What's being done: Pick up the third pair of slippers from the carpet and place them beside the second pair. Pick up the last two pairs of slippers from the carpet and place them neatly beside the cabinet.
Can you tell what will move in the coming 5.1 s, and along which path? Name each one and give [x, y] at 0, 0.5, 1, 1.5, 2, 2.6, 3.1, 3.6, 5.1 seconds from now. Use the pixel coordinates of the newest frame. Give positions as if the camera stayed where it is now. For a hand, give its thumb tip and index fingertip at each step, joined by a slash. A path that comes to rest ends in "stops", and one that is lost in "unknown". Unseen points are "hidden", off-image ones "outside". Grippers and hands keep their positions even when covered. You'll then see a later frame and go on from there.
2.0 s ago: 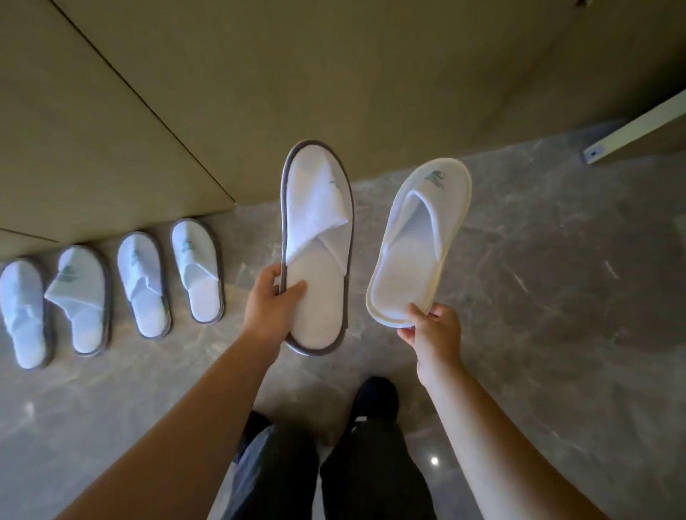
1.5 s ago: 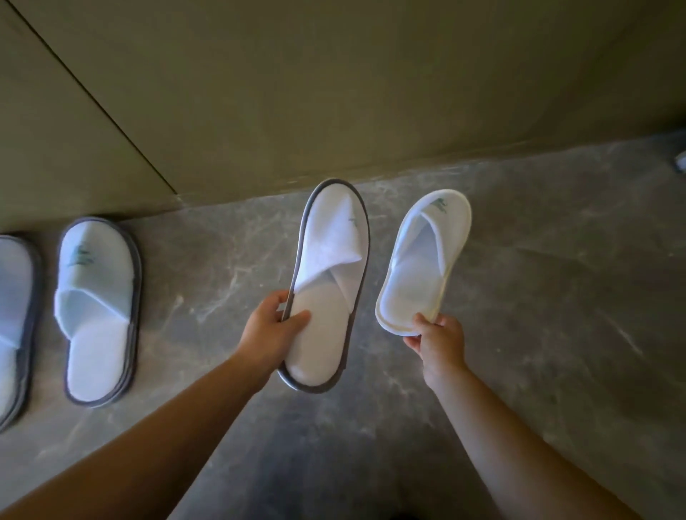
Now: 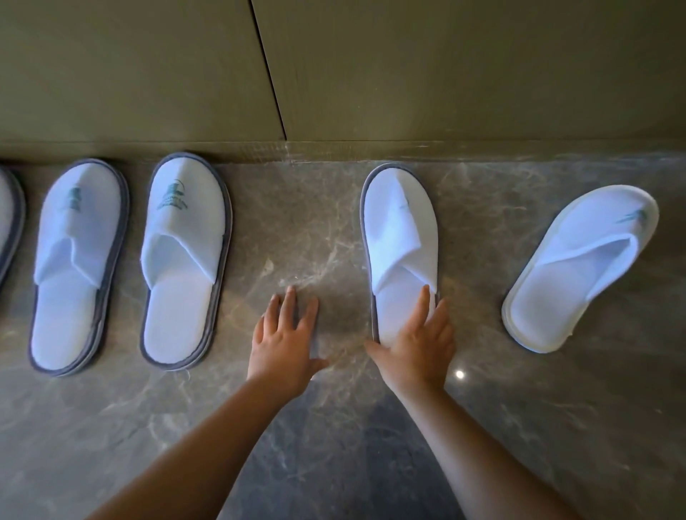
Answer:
white slipper with gray trim and creased upper: [402, 261] [424, 252] [430, 264] [430, 264] [430, 264] [430, 264] [430, 264] [430, 264] hidden
white slipper with white trim: [579, 266] [579, 266] [596, 262] [574, 251] [566, 252] [572, 253] hidden hidden hidden
left hand: [332, 353]/[311, 286] [330, 355]/[311, 287] [452, 364]/[455, 293] [441, 362]/[458, 301] [454, 360]/[463, 299] [442, 364]/[452, 300] unknown
right hand: [365, 334]/[426, 283] [386, 322]/[441, 278] [494, 294]/[582, 291] [503, 330]/[562, 290] [498, 331]/[540, 285] [490, 320]/[537, 287] unknown

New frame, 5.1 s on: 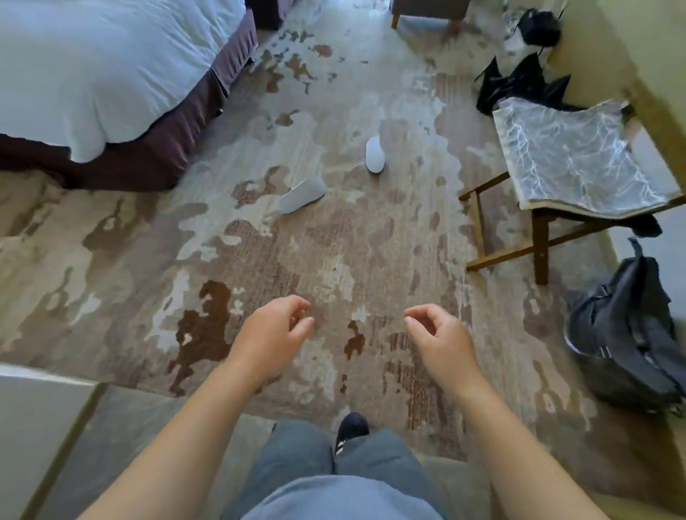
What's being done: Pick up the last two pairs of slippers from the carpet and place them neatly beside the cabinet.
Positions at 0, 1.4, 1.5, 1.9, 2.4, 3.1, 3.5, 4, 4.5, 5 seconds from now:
white slipper with white trim: [302, 195] [302, 195] [302, 195] [306, 198] [333, 170] [347, 151] [386, 66] [444, 3] [459, 52] [369, 200]
white slipper with gray trim and green logo: [375, 154] [375, 154] [375, 154] [375, 154] [375, 154] [375, 146] [412, 65] [464, 7] [435, 36] [296, 186]
left hand: [311, 312]/[310, 300] [315, 130]/[308, 131] [313, 148]/[307, 148] [310, 189]/[305, 185] [334, 163]/[330, 161] [347, 147]/[345, 143] [385, 61]/[384, 55] outside [457, 37]/[462, 35] [377, 173]/[383, 169]
right hand: [404, 312]/[399, 315] [343, 109]/[341, 112] [340, 129]/[338, 132] [337, 183]/[337, 182] [363, 168]/[368, 163] [376, 151]/[380, 151] [415, 69]/[419, 67] [472, 8]/[477, 2] [440, 47]/[429, 47] [278, 196]/[267, 199]

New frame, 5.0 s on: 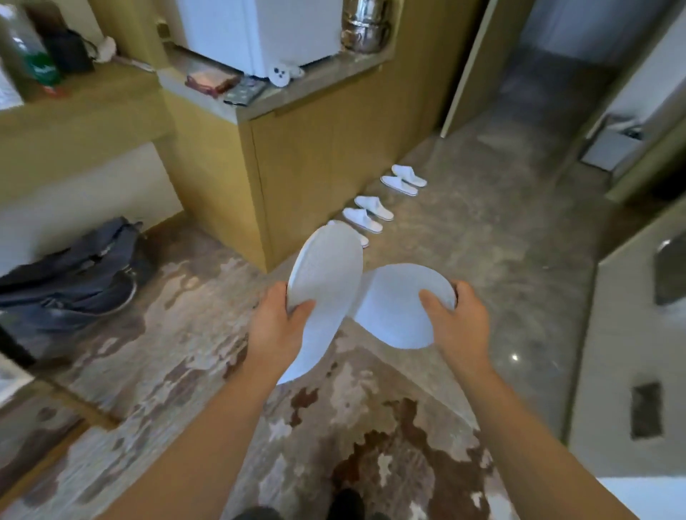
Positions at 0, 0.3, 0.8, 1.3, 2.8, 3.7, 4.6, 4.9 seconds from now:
white slipper with white trim: [320, 298] [394, 243] [450, 146] [471, 109] [411, 177] [425, 170] [418, 171] [418, 171]
white slipper with gray trim and green logo: [399, 306] [460, 250] [495, 155] [520, 107] [438, 164] [439, 167] [441, 174] [430, 166]
left hand: [307, 296]/[299, 296] [391, 230]/[386, 229] [451, 129]/[443, 129] [474, 93]/[469, 94] [412, 164]/[408, 167] [416, 169]/[413, 169] [436, 173]/[432, 175] [423, 159]/[424, 159]
right hand: [422, 288]/[432, 289] [484, 238]/[493, 237] [516, 144]/[521, 141] [531, 97]/[532, 99] [433, 170]/[434, 167] [427, 165]/[427, 166] [445, 170]/[446, 172] [434, 168]/[434, 161]

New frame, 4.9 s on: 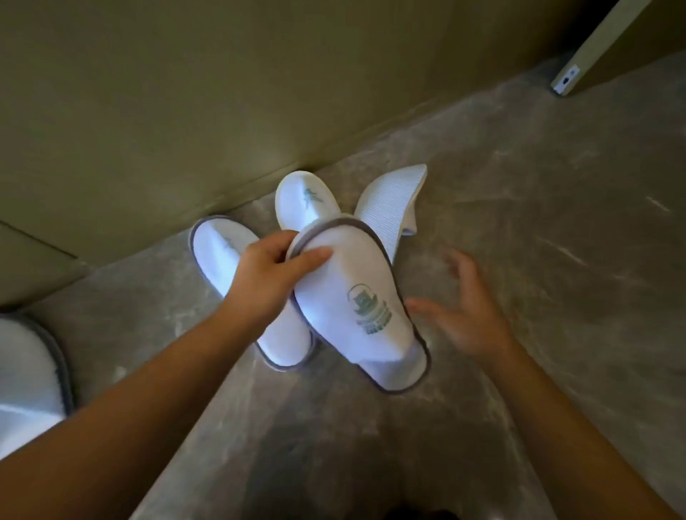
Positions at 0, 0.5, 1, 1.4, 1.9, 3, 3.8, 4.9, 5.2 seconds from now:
white slipper with gray trim and creased upper: [230, 268] [230, 268] [230, 268] [230, 268] [230, 268] [230, 268] [230, 268] [246, 293] [246, 294]
white slipper with gray trim and green logo: [359, 303] [171, 353] [141, 359] [160, 344] [148, 339] [145, 339] [141, 347] stops
left hand: [330, 242]/[326, 250] [75, 310]/[80, 324] [102, 348]/[109, 350] [84, 444]/[51, 416] [100, 470]/[21, 438] [103, 467]/[22, 438] [171, 421]/[136, 365] [208, 425]/[191, 361] [208, 424]/[190, 360]
right hand: [401, 298]/[430, 248] [161, 311]/[165, 312] [167, 379]/[158, 381] [175, 365]/[187, 353] [129, 439]/[173, 353] [148, 436]/[179, 355] [194, 368]/[216, 323] [248, 369]/[277, 309] [248, 370]/[277, 310]

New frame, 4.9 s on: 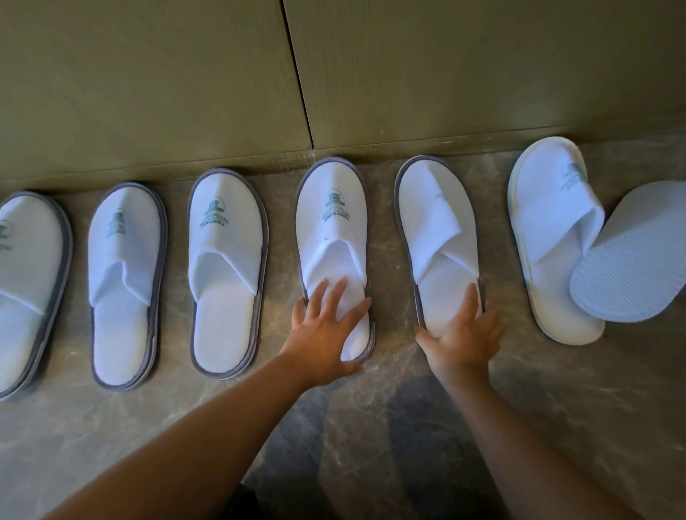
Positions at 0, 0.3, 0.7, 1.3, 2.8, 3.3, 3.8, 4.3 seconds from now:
white slipper with white trim: [555, 239] [555, 239] [555, 239] [540, 240] [553, 237] stops
white slipper with white trim: [637, 252] [637, 252] [637, 252] [637, 252] [629, 248] [606, 216] [570, 237] [594, 235]
left hand: [365, 361]/[369, 294] [365, 361]/[369, 293] [385, 368]/[377, 295] [460, 361]/[470, 287] [574, 310]/[569, 252] [574, 330]/[564, 267] [577, 330]/[564, 268] [581, 337]/[569, 268]
right hand: [413, 328]/[470, 284] [412, 329]/[468, 285] [427, 310]/[480, 276] [553, 307]/[617, 283] [684, 272]/outside outside [624, 312]/[670, 261] [628, 303]/outside

